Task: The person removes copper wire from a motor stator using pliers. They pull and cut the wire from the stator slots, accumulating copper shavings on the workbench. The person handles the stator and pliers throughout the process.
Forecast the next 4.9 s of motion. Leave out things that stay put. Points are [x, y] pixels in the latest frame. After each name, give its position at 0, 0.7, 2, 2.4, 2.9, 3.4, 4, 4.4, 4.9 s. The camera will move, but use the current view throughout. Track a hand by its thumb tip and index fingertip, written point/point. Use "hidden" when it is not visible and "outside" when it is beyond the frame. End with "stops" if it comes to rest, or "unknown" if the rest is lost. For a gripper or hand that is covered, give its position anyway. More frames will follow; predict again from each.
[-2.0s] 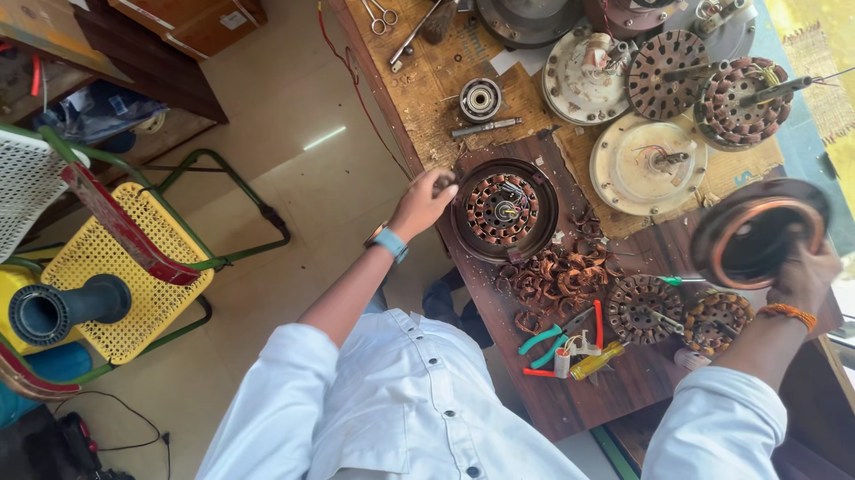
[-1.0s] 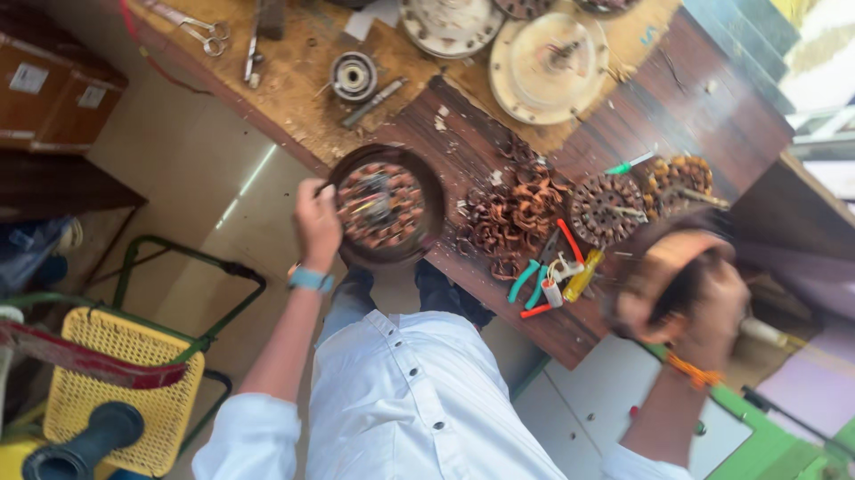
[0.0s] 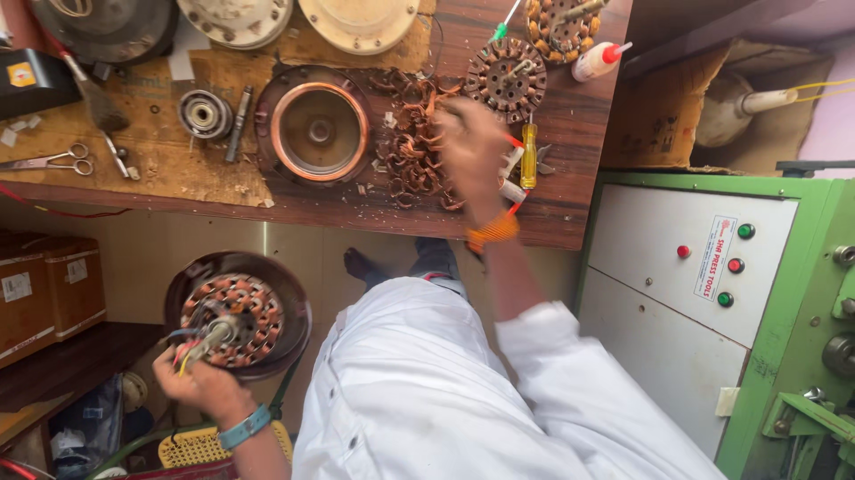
dark motor housing with wound stator: [238, 317] [271, 268] [263, 280] [262, 277] [274, 271] [271, 273] [263, 284] stops
yellow-handled screwdriver: [529, 140] [522, 137] [541, 136] [556, 124] stops
left hand: [191, 353]/[181, 346] [205, 281]/[208, 277] [196, 292]/[198, 288] [194, 287]/[198, 285] [205, 280]/[208, 276] [202, 284]/[204, 279] [196, 298]/[199, 296] [188, 290]/[194, 288] [194, 294]/[197, 291]
right hand: [442, 117]/[447, 105] [533, 173]/[533, 157] [547, 179]/[553, 162] [506, 189]/[508, 168] [516, 173]/[520, 167] [393, 135]/[392, 114] [525, 163]/[528, 151] [529, 158]/[531, 152] [512, 166]/[510, 156]

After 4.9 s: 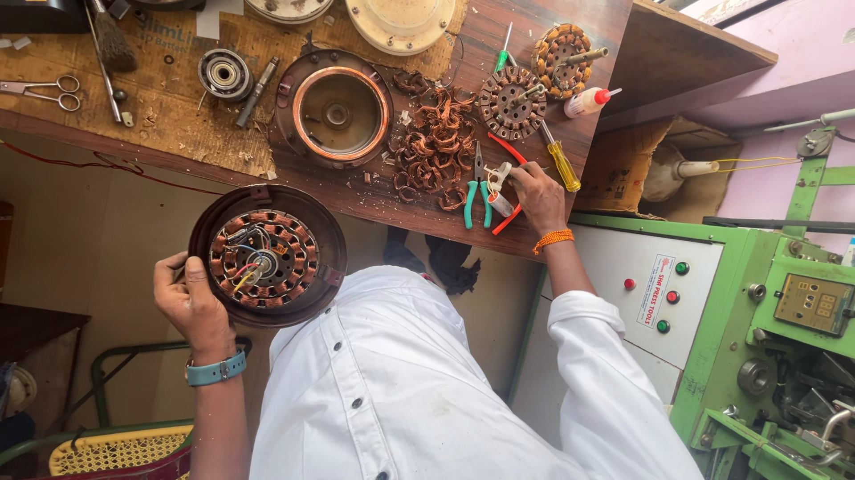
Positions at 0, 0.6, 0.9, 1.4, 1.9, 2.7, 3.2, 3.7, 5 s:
dark motor housing with wound stator: [267, 255] [277, 248] [287, 242] [269, 251] [277, 246] [284, 246] [344, 186] [481, 183] [517, 215]
white capacitor with wired connector: [498, 189] [498, 189] [498, 189] [498, 189] [496, 186] [328, 105] stops
left hand: [194, 257]/[195, 255] [205, 248]/[205, 244] [213, 241]/[215, 238] [193, 254]/[193, 250] [204, 245]/[205, 241] [208, 248]/[213, 244] [276, 167]/[280, 166] [380, 147]/[350, 54] [361, 152]/[355, 64]
right hand: [511, 181]/[510, 172] [514, 173]/[515, 164] [519, 166]/[522, 158] [374, 125]/[376, 98] [490, 212]/[502, 178] [334, 112]/[336, 74] [415, 180]/[391, 182] [529, 200]/[512, 198] [559, 242]/[542, 231]

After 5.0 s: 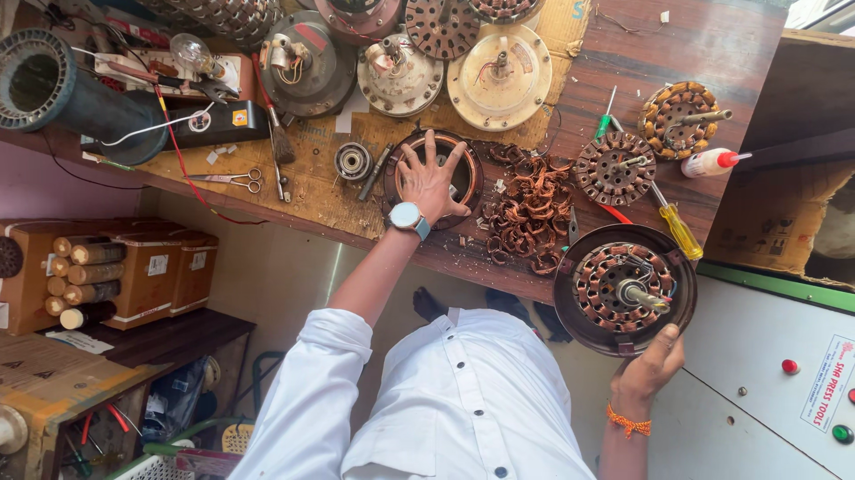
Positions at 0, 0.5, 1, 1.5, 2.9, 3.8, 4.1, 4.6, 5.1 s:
dark motor housing with wound stator: [624, 289] [612, 287] [595, 282] [535, 226] [451, 183] [268, 275] [198, 260] [103, 250] outside
left hand: [464, 216]/[462, 141] [466, 221]/[455, 149] [472, 216]/[452, 147] [381, 173]/[387, 168] [388, 203]/[385, 188] [192, 318]/[209, 297] [162, 284]/[162, 273] [93, 277]/[88, 275] outside
right hand: [675, 328]/[655, 310] [666, 321]/[646, 305] [654, 312]/[635, 296] [585, 242]/[574, 231] [501, 149]/[492, 160] [304, 228]/[303, 229] [209, 231]/[209, 224] [86, 207]/[112, 210] outside

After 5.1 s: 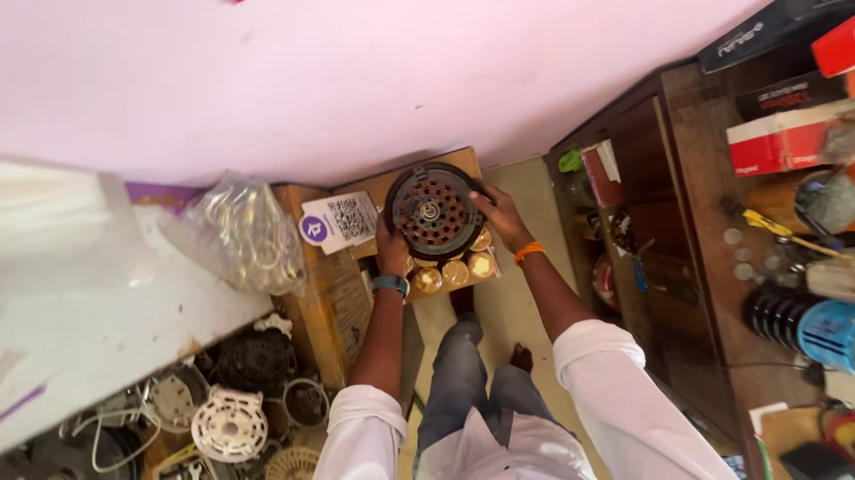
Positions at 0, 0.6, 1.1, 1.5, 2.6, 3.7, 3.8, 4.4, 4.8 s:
left hand: [406, 207]/[398, 187] [401, 236]/[388, 229] [555, 355]/[545, 332] outside outside outside outside outside outside
right hand: [465, 188]/[466, 174] [535, 291]/[530, 282] outside outside outside outside outside outside outside

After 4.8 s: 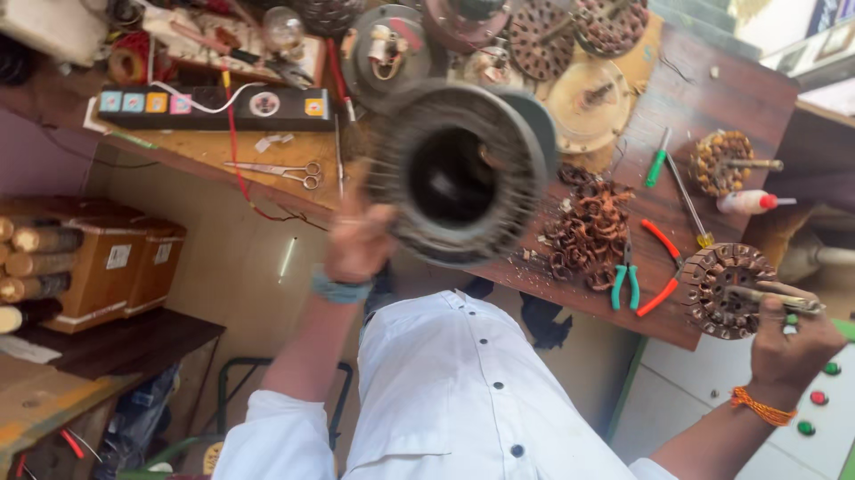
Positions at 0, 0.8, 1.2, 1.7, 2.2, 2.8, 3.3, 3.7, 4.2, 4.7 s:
red-handled cutting pliers: [675, 268] [675, 268] [675, 268] [671, 263] [660, 263] [762, 270] [726, 319] [687, 333] [569, 275] [537, 261]
stator with cut copper windings and shaft: [728, 289] [543, 222] [547, 206] stops
grey spool-shaped stand with slotted rim: [461, 167] [519, 204] [525, 210] [531, 199] [537, 211] stops
left hand: [369, 213]/[368, 157] [463, 188]/[484, 181] [492, 217]/[487, 185] [473, 173]/[478, 161] [482, 183]/[469, 150] [484, 175]/[479, 153] [490, 206]/[500, 213] [535, 148]/[535, 141] [483, 181]/[475, 170] [474, 277]/[481, 270]
right hand: [771, 307]/[771, 298] [559, 229]/[561, 218] [624, 235]/[614, 230] [648, 283]/[643, 279] [645, 286]/[663, 278] [740, 306]/[750, 286] [726, 361]/[732, 335] [685, 378]/[691, 348] [596, 305]/[587, 280] [562, 287]/[549, 266]

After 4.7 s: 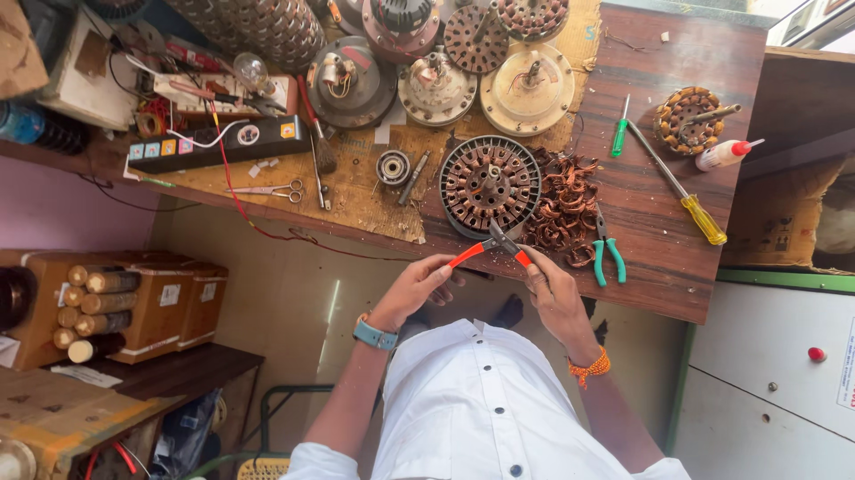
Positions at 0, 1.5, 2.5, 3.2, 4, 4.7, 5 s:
red-handled cutting pliers: [497, 243] [524, 253] [508, 237] [523, 235] [507, 223] [559, 217] [524, 231]
left hand: [447, 268]/[458, 264] [524, 145]/[543, 158] [500, 143]/[501, 135] [524, 317]/[523, 318] [461, 273]/[462, 266] [545, 237]/[550, 266] [482, 232]/[475, 212]
right hand: [530, 267]/[519, 250] [559, 280]/[545, 262] [548, 251]/[531, 235] [548, 262]/[545, 239] [507, 252]/[511, 262] [575, 235]/[576, 207] [551, 247]/[545, 224]

